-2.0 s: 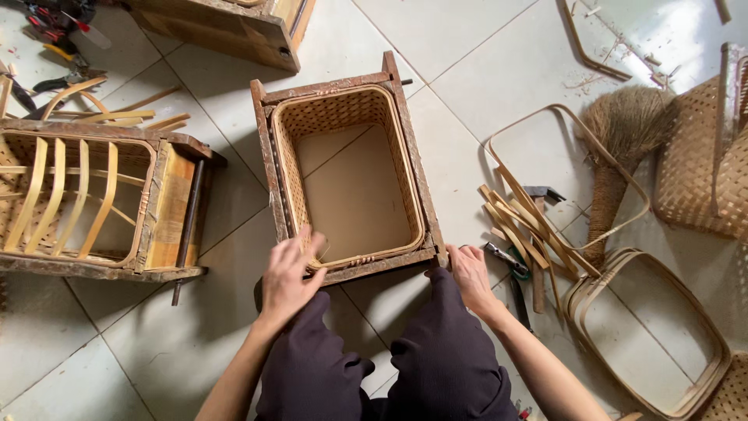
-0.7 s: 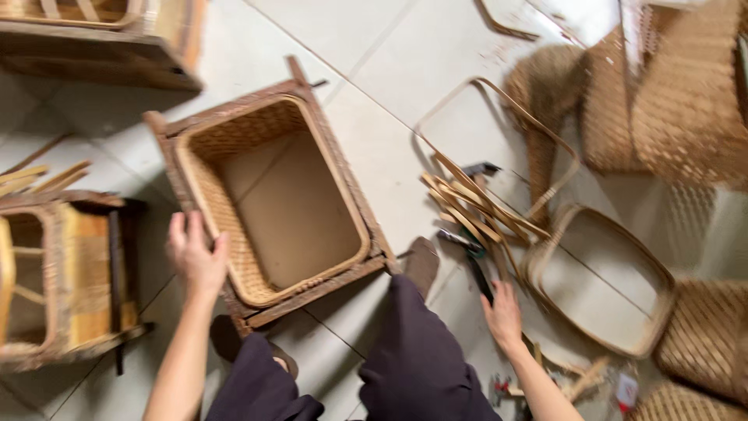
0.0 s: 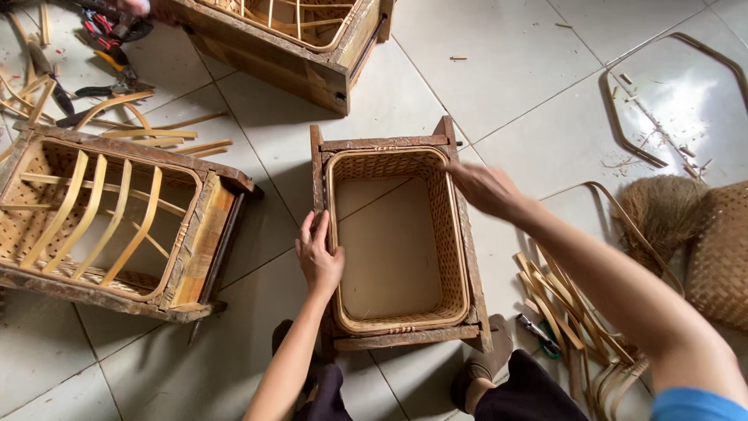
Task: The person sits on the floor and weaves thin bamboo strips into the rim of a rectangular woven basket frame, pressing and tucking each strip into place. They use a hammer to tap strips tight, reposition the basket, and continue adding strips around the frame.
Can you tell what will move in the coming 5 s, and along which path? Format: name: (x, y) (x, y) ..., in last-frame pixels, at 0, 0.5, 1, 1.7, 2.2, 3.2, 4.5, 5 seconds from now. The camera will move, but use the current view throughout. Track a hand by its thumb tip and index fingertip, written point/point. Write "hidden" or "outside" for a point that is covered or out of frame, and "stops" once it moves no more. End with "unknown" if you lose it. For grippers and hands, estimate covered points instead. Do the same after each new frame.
rectangular woven bamboo basket: (395, 240) (396, 242) (398, 242) (389, 242) (387, 231) (388, 224) (395, 222) (400, 228)
reddish wooden basket mold with bolts: (397, 243) (398, 246) (399, 246) (392, 247) (389, 237) (388, 229) (397, 244) (397, 244)
knife with wooden handle: (492, 254) (434, 119) (451, 123) (516, 162) (533, 320) stops
left hand: (336, 249)/(324, 212) (335, 253)/(326, 216) (336, 254)/(324, 217) (329, 252)/(317, 218) (397, 313)/(408, 291) (444, 309)/(442, 300) (334, 273)/(323, 243) (337, 277)/(320, 245)
right hand: (455, 176)/(448, 168) (407, 133)/(404, 134) (419, 131)/(412, 131) (472, 154)/(466, 147) (476, 337)/(486, 299) (456, 333)/(460, 302) (463, 267)/(467, 224) (468, 275)/(466, 230)

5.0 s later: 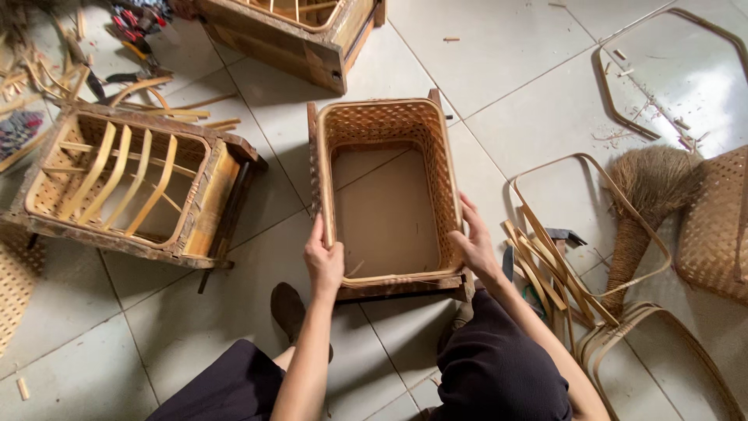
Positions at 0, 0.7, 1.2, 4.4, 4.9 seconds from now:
rectangular woven bamboo basket: (389, 193) (394, 184) (426, 228) hidden hidden
left hand: (332, 239)/(317, 210) (232, 196)/(219, 166) (249, 206)/(246, 183) unknown
right hand: (453, 236)/(451, 194) (488, 207)/(465, 179) (513, 247)/(493, 208) unknown

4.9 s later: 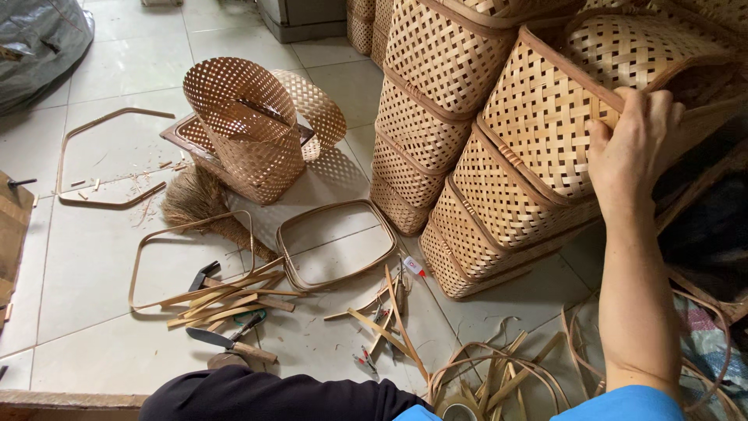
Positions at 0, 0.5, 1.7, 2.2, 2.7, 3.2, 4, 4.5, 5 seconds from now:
rectangular woven bamboo basket: (596, 115) (572, 117) hidden hidden hidden hidden hidden hidden hidden
right hand: (597, 130)/(619, 106) (571, 129)/(606, 95) outside (195, 391)/(158, 361) (231, 394)/(206, 375) (95, 388)/(98, 377) outside outside outside

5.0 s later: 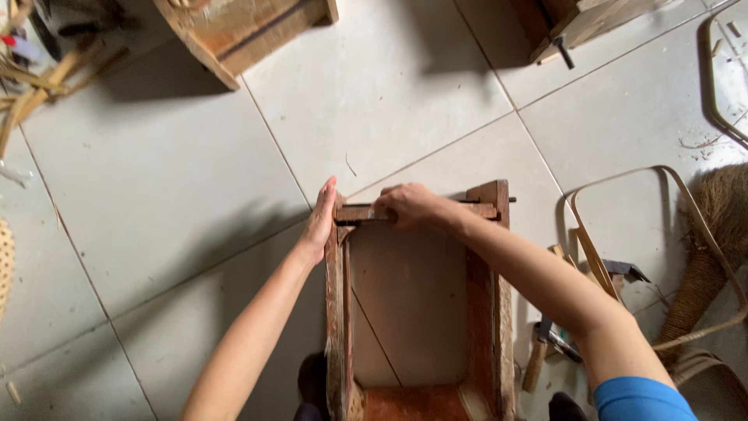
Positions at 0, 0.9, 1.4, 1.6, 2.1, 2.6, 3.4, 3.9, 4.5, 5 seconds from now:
reddish wooden basket mold with bolts: (418, 316) (423, 325) (417, 328) (417, 332) (412, 336) (409, 332) (400, 327) (397, 330) (406, 321) (397, 293)
left hand: (327, 186)/(333, 177) (331, 194)/(337, 183) (328, 197)/(332, 198) (327, 205)/(326, 195) (326, 207)/(321, 194) (435, 242)/(452, 213) (500, 243)/(466, 217) (487, 235)/(461, 223) (347, 341)/(306, 301) (331, 338)/(311, 348)
right hand: (392, 224)/(374, 204) (393, 228)/(374, 214) (401, 240)/(386, 200) (461, 240)/(503, 189) (479, 250)/(474, 216) (478, 277)/(501, 230) (463, 277)/(484, 239) (463, 280)/(474, 248) (476, 327)/(495, 280) (475, 290)/(499, 244)

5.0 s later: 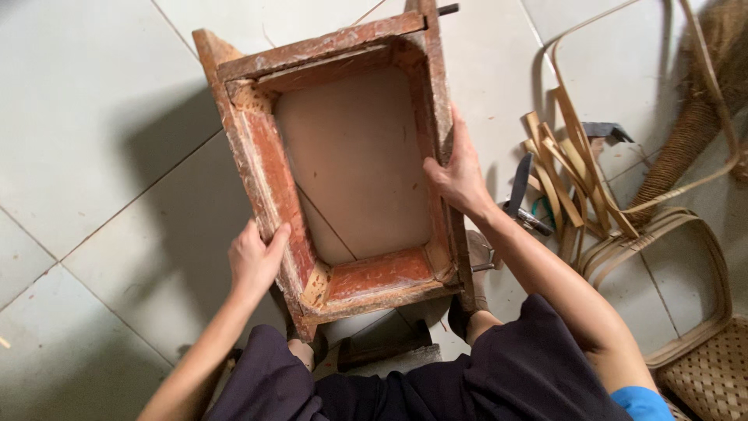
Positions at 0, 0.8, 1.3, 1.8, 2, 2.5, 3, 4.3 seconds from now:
left hand: (289, 232)/(271, 244) (319, 173)/(261, 111) (432, 56)/(397, 30) (318, 25)/outside (205, 82)/(196, 78) (209, 89)/(250, 85) (262, 266)/(283, 258) (225, 66)/(229, 77)
right hand: (431, 159)/(455, 100) (420, 150)/(446, 96) (414, 136)/(432, 78) (404, 114)/(428, 63) (411, 111)/(430, 59) (416, 103)/(434, 53) (477, 229)/(461, 219) (453, 30)/(434, 21)

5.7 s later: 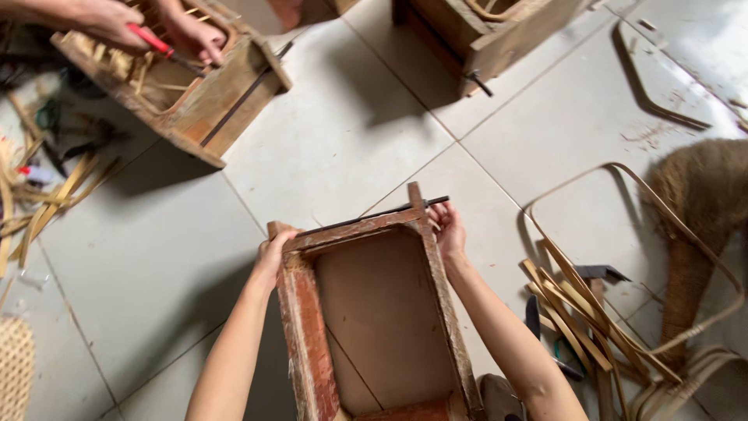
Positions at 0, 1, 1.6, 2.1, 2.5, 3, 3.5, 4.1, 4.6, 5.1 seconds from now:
reddish wooden basket mold with bolts: (374, 327) (383, 323) (391, 319) (358, 245) (357, 236) (350, 243) (348, 246) (340, 245) (337, 239) (330, 240)
left hand: (292, 229)/(301, 231) (302, 226)/(306, 229) (348, 392)/(319, 371) (316, 316)/(314, 301) (313, 351)/(311, 346) (308, 363)/(300, 345) (309, 369)/(292, 362) (307, 369)/(293, 360) (303, 370)/(287, 361) (292, 371)/(277, 360)
right hand: (449, 197)/(437, 191) (428, 193)/(428, 184) (477, 393)/(484, 346) (447, 300)/(444, 271) (467, 359)/(464, 326) (494, 331)/(480, 321) (488, 336)/(463, 328) (487, 337)/(465, 329) (483, 345)/(461, 334) (470, 346)/(453, 336)

